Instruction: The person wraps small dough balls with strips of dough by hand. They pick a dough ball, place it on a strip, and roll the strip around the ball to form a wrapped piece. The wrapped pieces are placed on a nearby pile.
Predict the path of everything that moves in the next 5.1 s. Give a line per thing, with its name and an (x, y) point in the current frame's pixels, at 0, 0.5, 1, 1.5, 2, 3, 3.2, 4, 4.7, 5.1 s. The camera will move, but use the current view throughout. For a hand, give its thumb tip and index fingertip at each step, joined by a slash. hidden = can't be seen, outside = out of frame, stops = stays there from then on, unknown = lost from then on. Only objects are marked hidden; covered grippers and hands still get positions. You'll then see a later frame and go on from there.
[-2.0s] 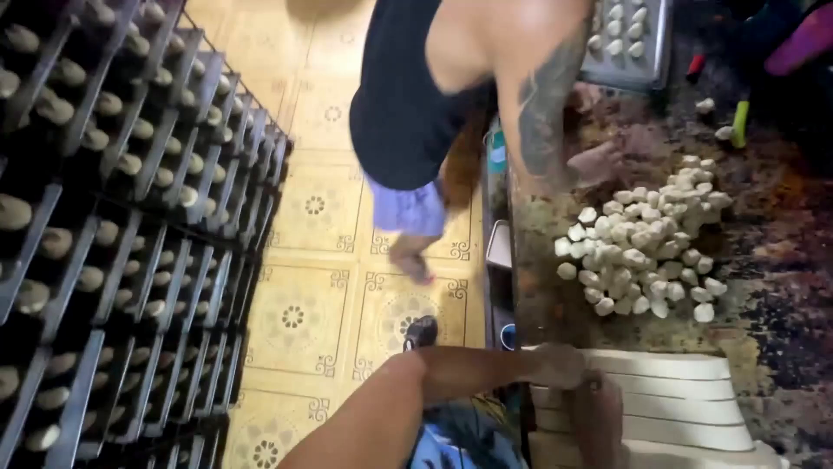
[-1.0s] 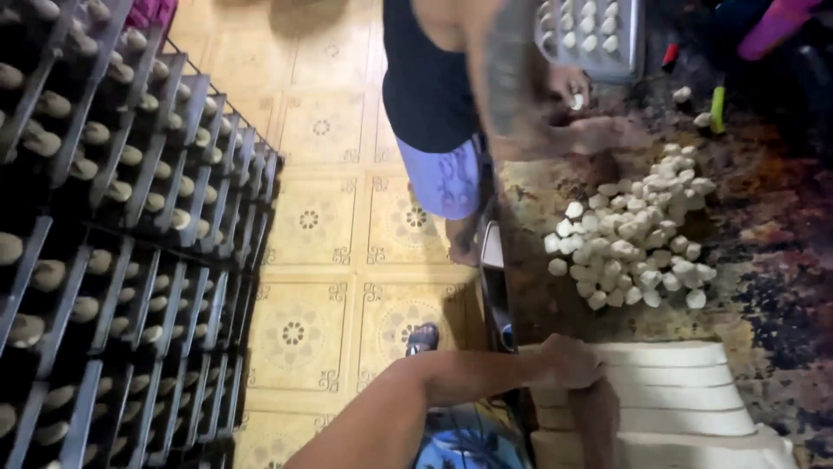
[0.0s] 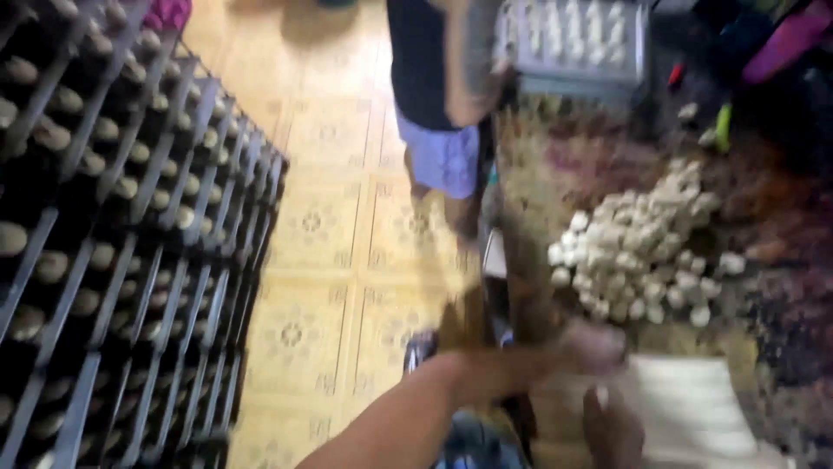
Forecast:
short dough strip: (601, 395) (611, 390) (620, 384) (591, 379) (560, 373) hidden hidden hidden hidden hidden
long dough strip: (670, 459) (670, 459) (670, 459) (670, 459) (670, 459) (686, 466) (674, 462) (607, 378) (580, 395) outside
left hand: (623, 360)/(602, 362) (600, 375)/(584, 387) (657, 335)/(655, 300) (605, 399)/(574, 404) (640, 337)/(641, 310) (770, 455)/(778, 437) outside/(796, 457) (531, 312)/(541, 293) (554, 322)/(546, 309) (592, 355)/(558, 359)
right hand: (593, 389)/(602, 390) (576, 398)/(581, 397) (615, 378)/(621, 382) (567, 410)/(577, 404) (558, 370)/(559, 389) outside outside (607, 419)/(648, 444) (592, 467)/(636, 441) (603, 424)/(610, 416)

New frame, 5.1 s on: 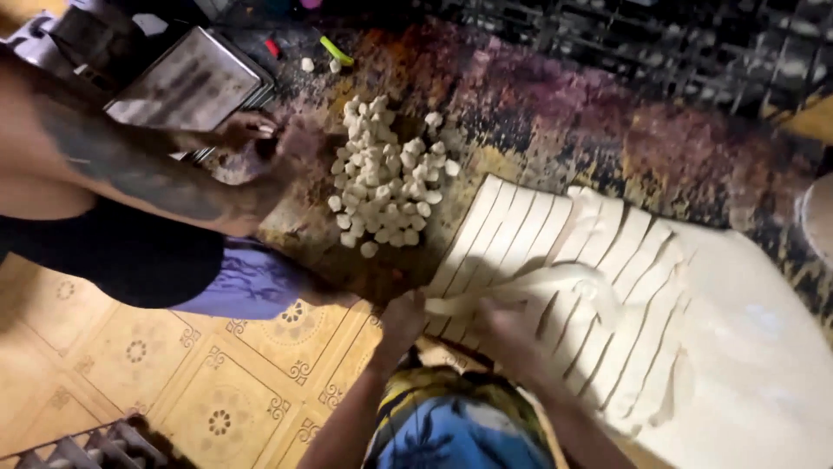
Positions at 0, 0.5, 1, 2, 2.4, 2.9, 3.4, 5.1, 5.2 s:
long dough strip: (547, 279) (521, 287) (548, 278) (537, 283) (531, 274) (532, 280) (542, 286) (541, 295) (539, 299)
left hand: (422, 289)/(419, 310) (433, 282)/(426, 298) (445, 303)/(439, 307) (441, 305)/(432, 297) (427, 233)/(416, 241) (442, 272)/(434, 290) (448, 282)/(442, 271) (439, 287)/(438, 295) (459, 264)/(456, 277)
right hand: (473, 316)/(474, 303) (428, 311)/(435, 310) (435, 326)/(435, 297) (451, 312)/(441, 295) (443, 285)/(441, 284) (448, 294)/(449, 295) (433, 281)/(438, 287) (464, 302)/(464, 288) (460, 290)/(463, 282)

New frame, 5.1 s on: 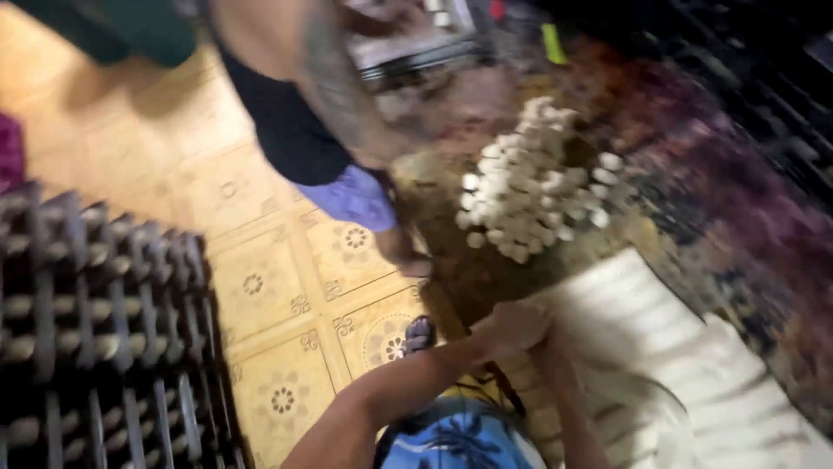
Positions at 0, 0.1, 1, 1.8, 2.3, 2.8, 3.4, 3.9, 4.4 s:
long dough strip: (618, 387) (616, 389) (537, 323) (608, 390) (606, 396) (605, 389) (602, 378) (600, 384) (586, 384)
left hand: (521, 311)/(514, 317) (554, 305)/(540, 314) (544, 277)/(542, 272) (546, 260)/(532, 242) (541, 303)/(525, 309) (547, 308)/(536, 302) (540, 290)/(540, 267) (539, 268)/(519, 278) (531, 311)/(515, 322)
right hand: (534, 340)/(540, 327) (537, 327)/(543, 322) (530, 323)/(539, 325) (519, 315)/(533, 325) (524, 322)/(529, 332) (521, 331)/(532, 310) (521, 323)/(527, 311) (519, 311)/(523, 315) (517, 333)/(525, 315)

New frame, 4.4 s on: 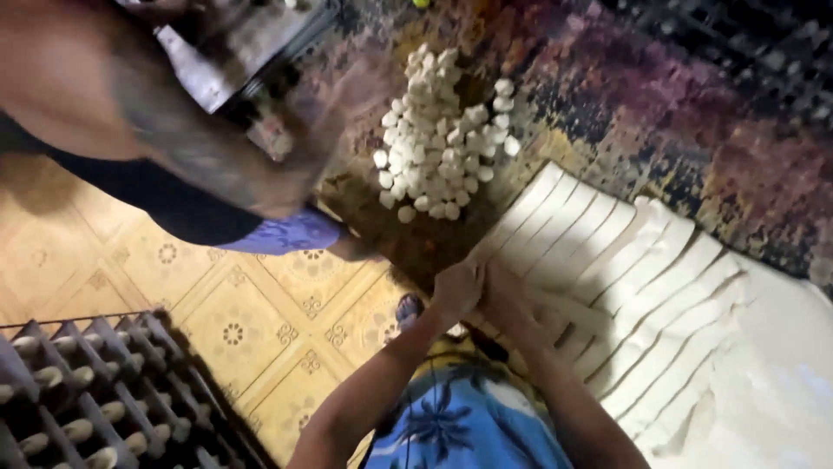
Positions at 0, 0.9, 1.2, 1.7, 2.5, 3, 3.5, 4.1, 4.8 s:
long dough strip: (553, 310) (551, 306) (553, 303) (548, 312) (540, 310) (540, 307) (509, 239) (500, 265) (491, 291)
left hand: (481, 263)/(473, 278) (480, 254)/(466, 265) (464, 222)/(451, 197) (483, 249)/(470, 256) (478, 239)/(470, 254) (493, 262)/(480, 273) (494, 233)/(480, 209) (509, 255)/(493, 263) (494, 272)/(479, 277)
right hand: (475, 290)/(477, 270) (476, 283)/(484, 282) (483, 255)/(492, 239) (483, 282)/(487, 285) (476, 280)/(482, 275) (479, 285)/(485, 271) (498, 249)/(502, 241) (491, 285)/(492, 287) (485, 289)/(493, 265)

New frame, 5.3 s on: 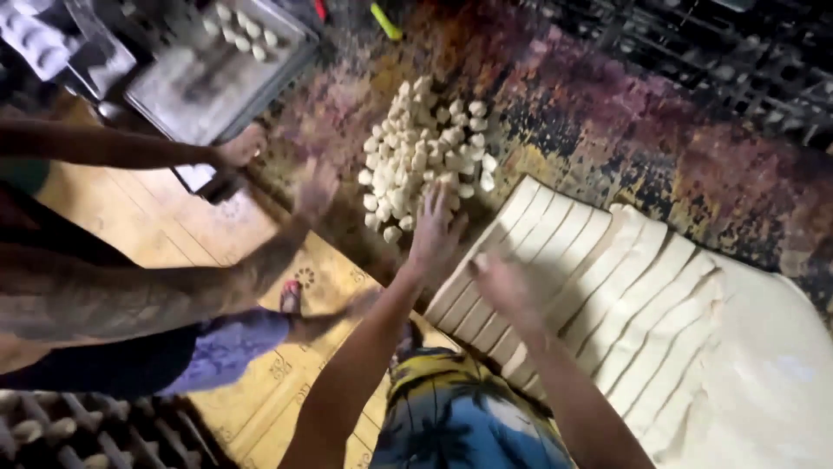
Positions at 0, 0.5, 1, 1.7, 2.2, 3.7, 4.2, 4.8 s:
long dough strip: (480, 263) hidden hidden hidden hidden (463, 341) (460, 347) hidden
left hand: (466, 215)/(450, 185) (480, 261)/(468, 274) (474, 243)/(459, 222) (474, 266)/(461, 270) (485, 278)/(479, 289) (495, 305)/(496, 269) (463, 261)/(454, 274) (490, 317)/(487, 311)
right hand: (468, 274)/(478, 256) (483, 287)/(480, 288) (483, 261)/(483, 251) (468, 293)/(472, 292) (498, 298)/(497, 296) (480, 316)/(481, 293) (453, 324)/(464, 320) (509, 303)/(516, 314)

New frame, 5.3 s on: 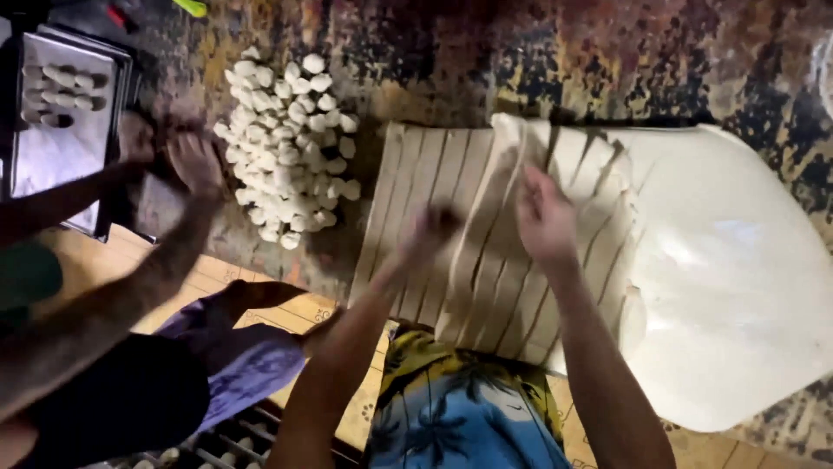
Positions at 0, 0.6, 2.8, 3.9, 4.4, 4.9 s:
long dough strip: (479, 224) (490, 204) (434, 234) (454, 270) (468, 256) (473, 257)
left hand: (463, 227)/(455, 223) (462, 200)/(454, 190) (332, 341)/(323, 339) (299, 301)/(274, 280) (348, 317)/(353, 319) (367, 323)/(373, 327)
right hand: (517, 199)/(526, 177) (514, 149)/(521, 134) (340, 412)/(348, 407) (329, 360)/(337, 344) (345, 349)/(355, 348) (350, 347)/(348, 326)

